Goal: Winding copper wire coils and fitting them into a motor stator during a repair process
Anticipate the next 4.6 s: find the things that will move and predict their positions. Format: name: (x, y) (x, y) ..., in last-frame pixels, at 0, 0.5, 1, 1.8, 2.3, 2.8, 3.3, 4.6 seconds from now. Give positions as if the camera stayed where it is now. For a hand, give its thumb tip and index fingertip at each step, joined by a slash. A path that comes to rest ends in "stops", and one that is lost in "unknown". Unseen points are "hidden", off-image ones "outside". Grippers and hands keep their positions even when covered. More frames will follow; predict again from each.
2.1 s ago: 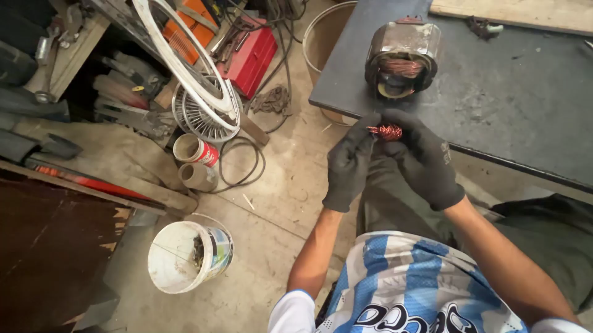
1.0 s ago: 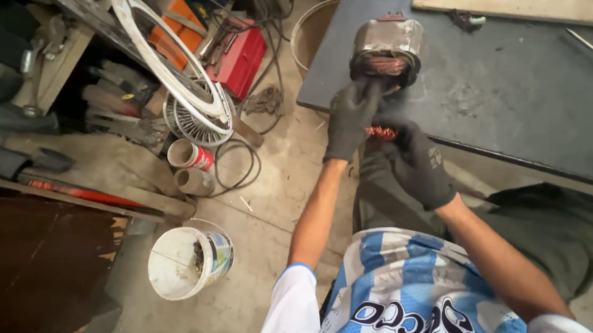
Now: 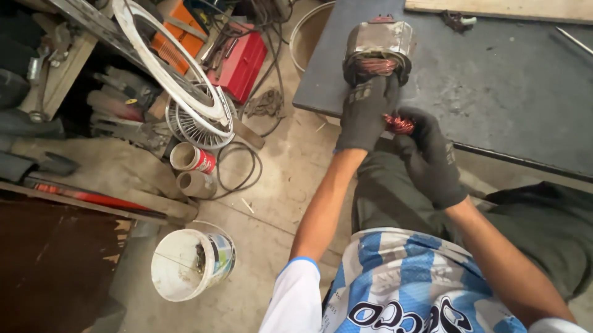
copper wire coil: (400, 124) (385, 154) (401, 268) (474, 291) (473, 288) (474, 285) (486, 296) outside
metal motor stator with copper windings: (379, 55) (379, 55) (379, 55) (380, 52) (382, 49) (384, 30) (391, 45) (391, 45)
left hand: (398, 76)/(389, 96) (379, 131)/(375, 124) (382, 210)/(368, 214) (410, 102)/(394, 69) (430, 65)/(404, 81) (419, 46)/(403, 49) (429, 115)/(409, 73) (424, 155)/(410, 173)
right hand: (400, 136)/(403, 112) (379, 164)/(377, 141) (401, 276)/(387, 269) (483, 301)/(482, 296) (460, 303)/(468, 298) (457, 298)/(465, 294) (453, 309)/(475, 301) outside

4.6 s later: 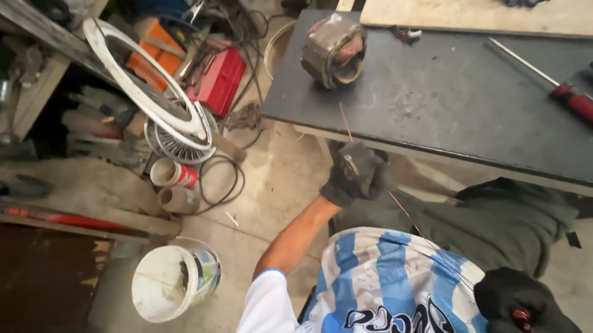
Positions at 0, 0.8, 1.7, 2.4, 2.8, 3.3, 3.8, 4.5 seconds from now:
copper wire coil: (522, 317) (559, 305) (526, 263) (476, 233) (474, 225) (451, 228) (446, 222) (430, 220)
left hand: (380, 156)/(370, 174) (378, 145)/(367, 157) (426, 218)/(413, 214) (464, 237)/(466, 223) (464, 240)/(466, 227) (461, 237)/(456, 225) (452, 238)/(445, 223) (435, 215)/(440, 218)
right hand: (544, 303)/(542, 316) (500, 302)/(530, 311) (504, 258)/(514, 260) (465, 254)/(480, 215) (474, 248)/(474, 234) (475, 250)/(451, 249) (455, 243)/(443, 237) (435, 226)/(427, 238)

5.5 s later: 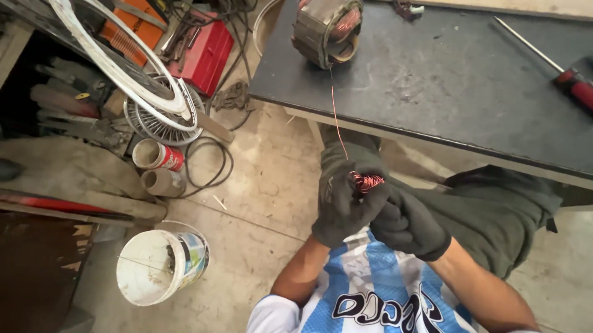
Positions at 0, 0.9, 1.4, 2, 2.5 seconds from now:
copper wire coil: (368, 182) (344, 138) (347, 106) (352, 75) hidden
left hand: (378, 178)/(377, 176) (369, 137)/(356, 138) (375, 93)/(362, 107) (376, 69)/(363, 90) (382, 61)/(374, 83)
right hand: (379, 185)/(396, 210) (369, 162)/(364, 161) (368, 142)/(372, 140) (376, 106)/(384, 132) (365, 96)/(377, 50)

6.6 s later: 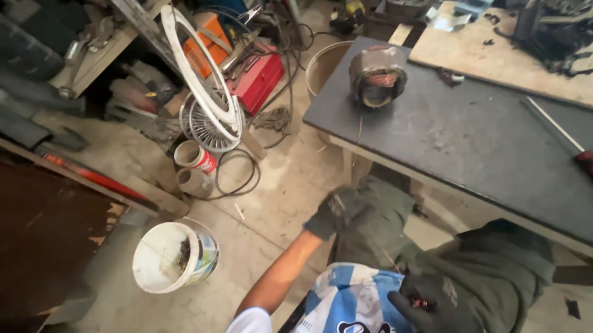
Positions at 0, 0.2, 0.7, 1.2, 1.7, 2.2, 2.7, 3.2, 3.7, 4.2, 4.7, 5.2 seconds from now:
copper wire coil: hidden (400, 264) (382, 255) (398, 240) (378, 246) (369, 243) (365, 267) (362, 302) (378, 303) (389, 296) (388, 284) (392, 273)
left hand: (373, 209)/(371, 203) (375, 228)/(379, 226) (384, 263)/(379, 250) (375, 253)/(373, 255) (363, 263)/(357, 259) (349, 243)/(354, 236) (353, 278)/(348, 254) (354, 312)/(338, 295) (362, 293)/(361, 322) (372, 292)/(367, 290) (376, 289)/(367, 289) (377, 276)/(375, 267)

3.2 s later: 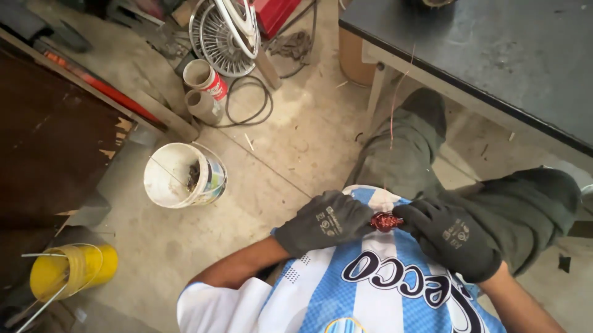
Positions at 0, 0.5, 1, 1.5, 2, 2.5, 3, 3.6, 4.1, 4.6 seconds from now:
copper wire coil: (385, 222) (405, 222) (416, 218) (415, 207) (421, 198) (419, 187) (419, 175) (413, 162) (405, 158) (407, 151)
left hand: (377, 228)/(362, 212) (389, 211)/(382, 239) (399, 211)/(393, 211) (406, 209)/(393, 209) (407, 197)/(405, 189) (405, 189)/(399, 182) (405, 167)/(400, 164) (398, 162)/(396, 157) (385, 159)/(394, 147) (399, 136)/(403, 136)
right hand: (413, 227)/(396, 211) (427, 229)/(425, 243) (436, 216)/(432, 244) (430, 205)/(433, 219) (442, 198)/(439, 217) (436, 189)/(442, 205) (438, 170)/(437, 193) (431, 159)/(430, 176) (424, 167)/(424, 162) (422, 170)/(428, 178)

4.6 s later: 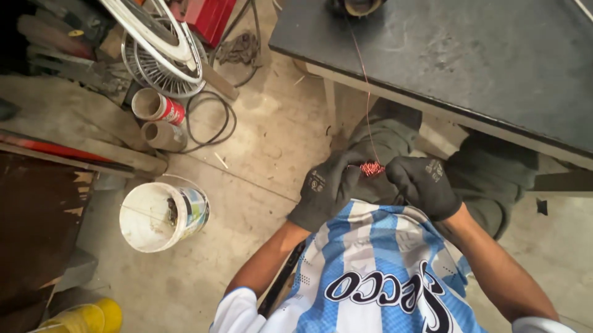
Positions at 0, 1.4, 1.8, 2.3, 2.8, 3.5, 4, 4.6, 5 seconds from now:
copper wire coil: (372, 169) (366, 169) (373, 164) (375, 144) (364, 133) (357, 87) (357, 78) (350, 56) (342, 41)
left hand: (358, 165)/(363, 161) (357, 174)/(358, 162) (355, 165)/(355, 163) (357, 145)/(361, 132) (356, 128)/(352, 134) (345, 80)/(339, 111) (341, 77)/(339, 69) (332, 66)/(334, 70) (331, 45)/(326, 73)
right hand: (391, 181)/(399, 186) (386, 171)/(393, 184) (392, 153)/(394, 179) (394, 137)/(382, 145) (385, 141)/(380, 114) (377, 92)/(388, 78) (375, 68)/(388, 87) (365, 38)/(380, 71) (361, 21)/(364, 38)

